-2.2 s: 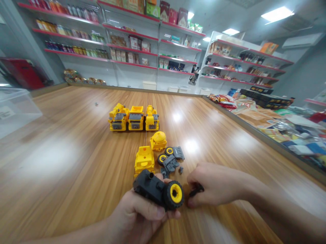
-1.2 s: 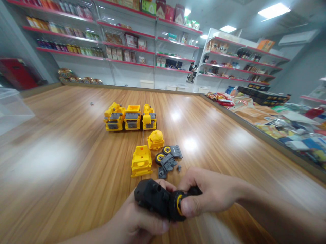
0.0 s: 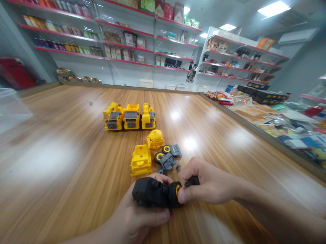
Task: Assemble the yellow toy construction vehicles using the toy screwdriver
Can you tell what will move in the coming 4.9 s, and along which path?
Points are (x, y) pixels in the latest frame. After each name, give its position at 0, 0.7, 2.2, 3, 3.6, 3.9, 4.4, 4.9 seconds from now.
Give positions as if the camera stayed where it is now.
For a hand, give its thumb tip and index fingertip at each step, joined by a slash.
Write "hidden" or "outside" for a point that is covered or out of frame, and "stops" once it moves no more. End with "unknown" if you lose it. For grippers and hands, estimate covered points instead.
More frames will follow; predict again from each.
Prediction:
black toy chassis with yellow-hubbed wheels: (155, 193) (156, 187) (155, 188) (171, 213) (174, 201) (175, 211) (179, 212) (178, 197)
black toy screwdriver: (192, 182) (195, 172) (196, 169) (197, 162) (190, 165) (183, 190) (181, 198) (177, 178)
small gray toy screw: hidden (176, 187) (178, 179) (177, 182) (177, 185) (170, 206) (170, 207) (166, 188)
left hand: (171, 219)/(170, 189) (165, 210)/(170, 182) (174, 200)/(169, 194) (170, 189)/(172, 187) (173, 206)/(174, 177) (177, 209)/(183, 198) (178, 212)/(187, 193) (179, 202)/(180, 181)
right hand: (180, 211)/(195, 202) (185, 182)/(187, 184) (188, 178)/(188, 179) (190, 166)/(192, 158) (181, 177)/(182, 164) (180, 209)/(169, 184) (190, 212)/(164, 179) (188, 185)/(169, 164)

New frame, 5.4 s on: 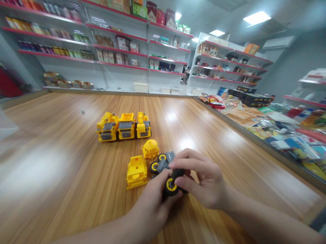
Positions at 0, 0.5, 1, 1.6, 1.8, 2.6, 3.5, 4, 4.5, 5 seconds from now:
black toy chassis with yellow-hubbed wheels: (175, 186) (175, 186) (174, 186) (174, 186) (177, 186) (177, 192) (176, 194) (174, 202) (168, 205) (176, 199)
right hand: (182, 181)/(172, 165) (184, 176)/(171, 164) (182, 176)/(171, 161) (182, 179)/(170, 166) (183, 174)/(171, 163) (181, 178)/(172, 168) (177, 180)/(173, 170) (174, 187)/(180, 172) (179, 184)/(171, 170) (181, 176)/(171, 165)

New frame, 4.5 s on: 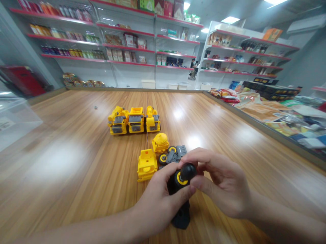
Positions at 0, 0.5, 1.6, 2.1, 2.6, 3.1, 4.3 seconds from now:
black toy chassis with yellow-hubbed wheels: (180, 202) (189, 196) (189, 184) (187, 207) (190, 211) (191, 211) (185, 215)
black toy screwdriver: (187, 172) (190, 167) (192, 165) (198, 167) (199, 168) (199, 167) (203, 155)
small gray toy screw: (183, 178) (182, 178) (183, 175) (190, 181) (191, 187) (190, 186) hidden
left hand: (196, 186)/(196, 176) (196, 187)/(194, 175) (187, 185)/(188, 163) (192, 194)/(187, 161) (194, 202)/(190, 166) (195, 203)/(188, 167) (187, 181)/(190, 166)
right hand: (193, 180)/(185, 164) (196, 171)/(185, 159) (199, 170)/(186, 154) (199, 175)/(195, 158) (200, 177)/(195, 160) (197, 174)/(195, 160) (203, 151)/(197, 147)

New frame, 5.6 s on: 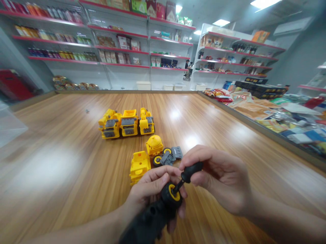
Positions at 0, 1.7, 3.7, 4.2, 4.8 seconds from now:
black toy chassis with yellow-hubbed wheels: (153, 216) (155, 204) (160, 201) stops
black toy screwdriver: (189, 174) (198, 220) hidden (195, 214) (194, 211)
small gray toy screw: (174, 192) (171, 219) hidden (173, 213) (173, 209)
left hand: (170, 174)/(182, 177) (159, 168)/(170, 195) (160, 163)/(171, 197) (160, 164)/(174, 202) (158, 162)/(173, 193)

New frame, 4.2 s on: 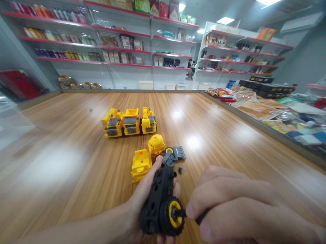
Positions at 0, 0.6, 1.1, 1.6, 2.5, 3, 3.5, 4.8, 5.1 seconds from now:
black toy chassis with yellow-hubbed wheels: (160, 202) (161, 200) (164, 196) (170, 187) (178, 166) (190, 171) (190, 194) (185, 166) (182, 185)
black toy screwdriver: (198, 216) (197, 212) (203, 198) (205, 194) (204, 154) (215, 147) (217, 149) (216, 139) (223, 143)
small gray toy screw: (175, 213) (175, 209) (180, 201) (186, 191) (188, 161) (200, 163) (203, 167) (199, 155) (205, 165)
left hand: (162, 163)/(175, 201) (159, 161)/(175, 193) (159, 161)/(185, 196) (167, 164)/(189, 190) (170, 164)/(196, 189) (170, 167)/(187, 180) (173, 168)/(184, 174) (176, 170)/(179, 172) (179, 172)/(183, 174)
right hand: (203, 236)/outside (212, 229)/(208, 237) (200, 210)/(198, 194) (209, 194)/(200, 193) (210, 165)/(201, 141) (215, 153)/(211, 132) (217, 155)/(219, 132) (223, 142)/(219, 120) (217, 138)/(212, 129)

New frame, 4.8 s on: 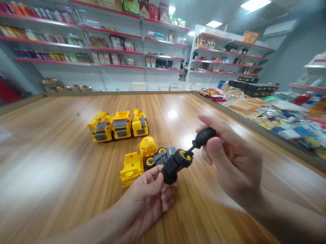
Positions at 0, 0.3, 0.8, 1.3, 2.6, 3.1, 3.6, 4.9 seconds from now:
black toy chassis with yellow-hubbed wheels: (175, 167) (172, 187) (183, 189) (182, 192) (190, 186) (192, 189) (170, 186) (177, 191)
black toy screwdriver: (201, 139) (208, 143) (204, 144) (207, 143) hidden hidden (263, 220) (191, 145)
small gray toy screw: (185, 156) (191, 165) (189, 161) (190, 164) hidden hidden (153, 179) (165, 184)
left hand: (166, 172)/(169, 174) (169, 174)/(173, 176) (167, 175)/(174, 181) (165, 177)/(173, 181) (172, 186)/(175, 188) (172, 191)/(175, 191) (156, 172)/(166, 188) (166, 169)/(180, 187)
right hand: (208, 142)/(204, 120) (202, 138)/(198, 129) (205, 139)/(203, 132) (209, 139)/(207, 127) unknown

